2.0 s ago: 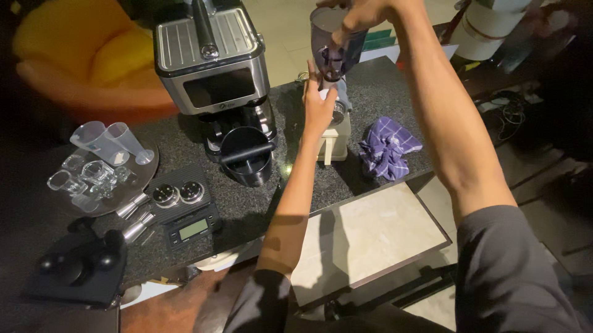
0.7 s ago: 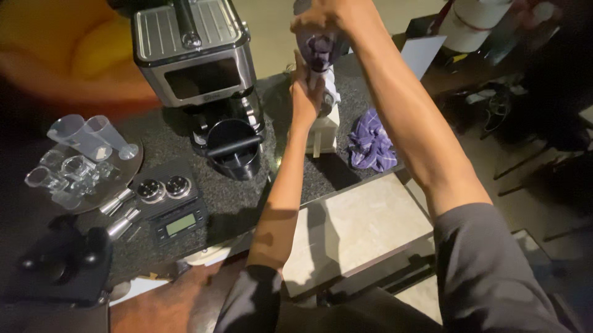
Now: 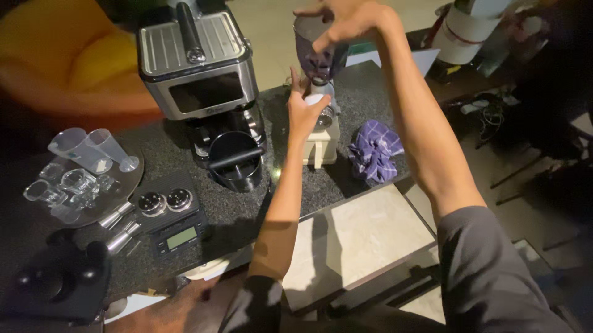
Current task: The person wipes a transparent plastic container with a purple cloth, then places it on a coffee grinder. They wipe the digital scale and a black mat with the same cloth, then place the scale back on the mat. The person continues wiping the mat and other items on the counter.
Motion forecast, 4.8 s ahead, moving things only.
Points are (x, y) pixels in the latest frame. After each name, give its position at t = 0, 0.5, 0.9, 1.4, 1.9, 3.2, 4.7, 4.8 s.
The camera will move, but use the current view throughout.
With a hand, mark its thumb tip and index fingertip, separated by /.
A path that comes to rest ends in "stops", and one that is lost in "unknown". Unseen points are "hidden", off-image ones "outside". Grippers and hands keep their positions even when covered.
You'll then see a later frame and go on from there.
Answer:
smoky transparent plastic hopper: (321, 46) (321, 55) (315, 56) (320, 53) (316, 59) (324, 49) stops
left hand: (330, 97)/(290, 67) (328, 95)/(294, 64) (329, 84)/(313, 69) (328, 89)/(311, 73) (324, 89)/(308, 77) (327, 91)/(309, 73) (329, 90)/(311, 75) (332, 89)/(307, 70)
right hand: (320, 50)/(302, 8) (296, 38)/(321, 29) (291, 36)/(319, 32) (322, 60)/(340, 41) (301, 58)/(325, 36) (310, 65)/(340, 27) (323, 70)/(332, 32) (325, 70)/(329, 31)

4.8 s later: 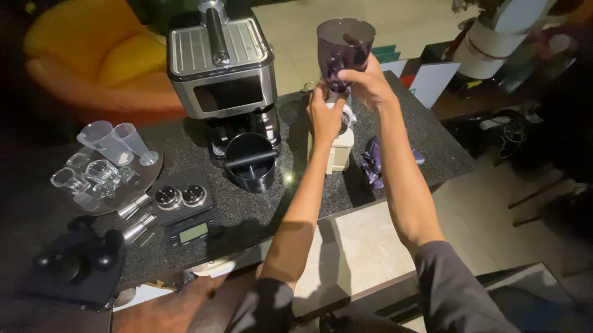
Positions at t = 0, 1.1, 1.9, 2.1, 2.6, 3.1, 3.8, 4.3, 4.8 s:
left hand: (346, 93)/(322, 73) (344, 94)/(313, 71) (343, 94)/(320, 75) (344, 99)/(306, 75) (345, 99)/(318, 85) (342, 96)/(319, 85) (341, 97)/(327, 84) stops
right hand: (340, 74)/(346, 37) (352, 74)/(355, 45) (330, 75)/(361, 46) (347, 69)/(369, 31) (340, 66)/(363, 33) (326, 61)/(362, 42) (345, 71)/(354, 35) (327, 67)/(358, 38) (354, 129)/(357, 115)

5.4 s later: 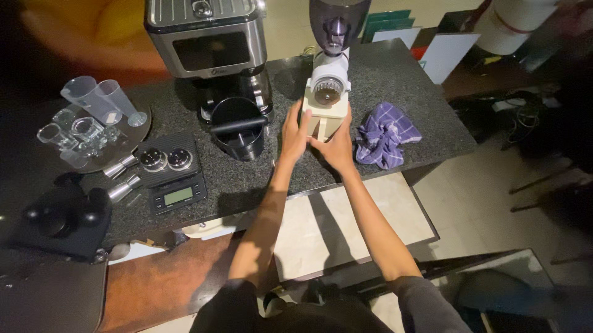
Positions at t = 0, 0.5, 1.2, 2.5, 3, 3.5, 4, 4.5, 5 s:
smoky transparent plastic hopper: (338, 21) (334, 17) (327, 13) outside outside outside outside outside outside
cream coffee grinder: (327, 96) (325, 92) (318, 85) (302, 68) (294, 63) (288, 58) stops
left hand: (307, 110)/(300, 99) (314, 127)/(303, 111) (305, 122)/(297, 106) (299, 107)/(280, 95) (297, 112)/(279, 98) (299, 113)/(283, 98) (302, 113)/(281, 96) (304, 109)/(277, 91) (306, 103)/(273, 86)
right hand: (308, 140)/(347, 101) (314, 132)/(346, 94) (317, 120)/(339, 91) (315, 106)/(314, 87) (307, 100)/(306, 81) (302, 96)/(301, 78) (301, 97)/(303, 77) (316, 65)/(304, 64) (309, 34)/(296, 41)

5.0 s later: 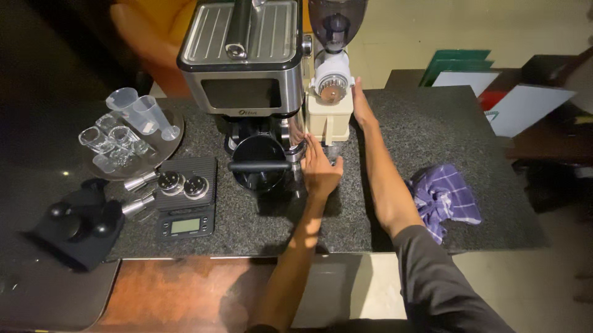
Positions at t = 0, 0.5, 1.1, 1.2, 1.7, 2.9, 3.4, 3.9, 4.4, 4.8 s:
cream coffee grinder: (330, 95) (335, 108) stops
purple checked cloth: (445, 198) (445, 198) (445, 198) (445, 198) (445, 198) (445, 198) (445, 198) (403, 196) (253, 249) (260, 263)
left hand: (339, 157)/(306, 134) (342, 161)/(305, 132) (347, 161)/(310, 131) (346, 160)/(310, 131) (336, 156)/(310, 132) (326, 197)/(321, 174) (326, 251)/(321, 223) (298, 302)/(300, 273) (212, 306)/(217, 310) (166, 305)/(177, 304)
right hand: (361, 78)/(346, 80) (352, 72)/(343, 78) (339, 97)/(339, 91) (340, 98)/(341, 91) (342, 97)/(348, 89) (333, 190)/(334, 170) (353, 229)/(349, 224) (376, 225)/(407, 208) (229, 298)/(244, 266) (239, 279)/(246, 259)

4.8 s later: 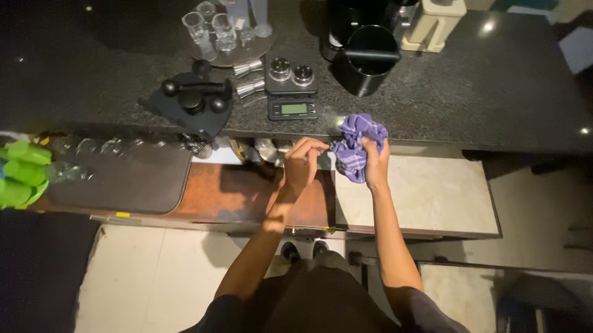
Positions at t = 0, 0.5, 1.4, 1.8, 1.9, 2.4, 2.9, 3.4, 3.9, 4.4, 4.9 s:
purple checked cloth: (358, 146) (329, 139) (316, 118) (322, 119) (325, 123) (326, 128) (323, 124) (325, 124) (323, 124) (318, 116) (315, 114)
round black and steel espresso tool: (280, 68) (280, 68) (281, 66) (257, 61) (251, 64) (249, 75) (260, 81) (257, 83) (254, 85) stops
round black and steel espresso tool: (303, 75) (303, 75) (303, 73) (324, 74) (330, 78) (331, 89) (329, 86) (325, 84) hidden hidden hidden
black ribbed square mat: (292, 65) (292, 65) (292, 65) (292, 65) (292, 65) (292, 65) (292, 65) (292, 65) (293, 67) (297, 56) (301, 30)
left hand: (312, 147)/(324, 146) (275, 116)/(271, 101) (283, 77)/(276, 48) (259, 69)/(247, 45) (254, 75)/(240, 51) (249, 88)/(240, 62) (263, 92)/(257, 69) (263, 85)/(256, 68) (277, 79)/(268, 79) (283, 64)/(271, 48) (279, 51)/(274, 25)
right hand: (367, 138)/(367, 127) (342, 110)/(335, 105) (296, 82)/(305, 58) (313, 78)/(333, 67) (319, 85)/(339, 72) (323, 94)/(338, 78) (321, 89)/(328, 81) (315, 87)/(321, 77) (314, 84)/(323, 77) (317, 74)/(322, 62) (314, 73)/(320, 52)

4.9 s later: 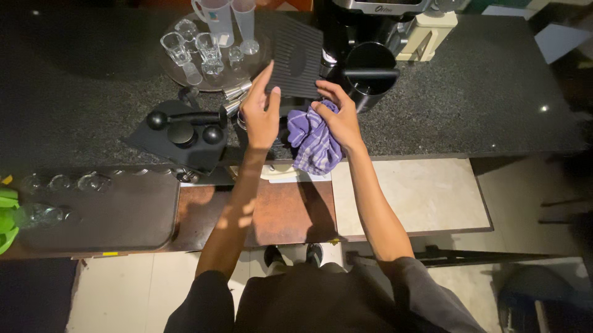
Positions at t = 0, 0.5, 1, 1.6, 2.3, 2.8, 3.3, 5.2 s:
purple checked cloth: (314, 141) (344, 172) (391, 191) (388, 206) (316, 174) (314, 171) (311, 176) (587, 110)
black ribbed square mat: (296, 59) (328, 103) (392, 126) (412, 127) stops
black digital scale: (286, 108) (286, 108) (286, 108) (286, 108) (287, 108) (291, 107) (290, 111) (412, 123)
left hand: (278, 88)/(270, 62) (294, 119)/(288, 93) (319, 138)/(322, 121) (280, 138)/(282, 117) (281, 119)/(262, 100) (282, 115)/(268, 95) (278, 117)/(259, 98) (381, 137)/(390, 118)
right hand: (314, 105)/(319, 82) (344, 133)/(340, 120) (402, 158)/(403, 152) (413, 173)/(407, 171) (317, 140)/(319, 126) (317, 140)/(317, 125) (321, 145)/(320, 129) outside

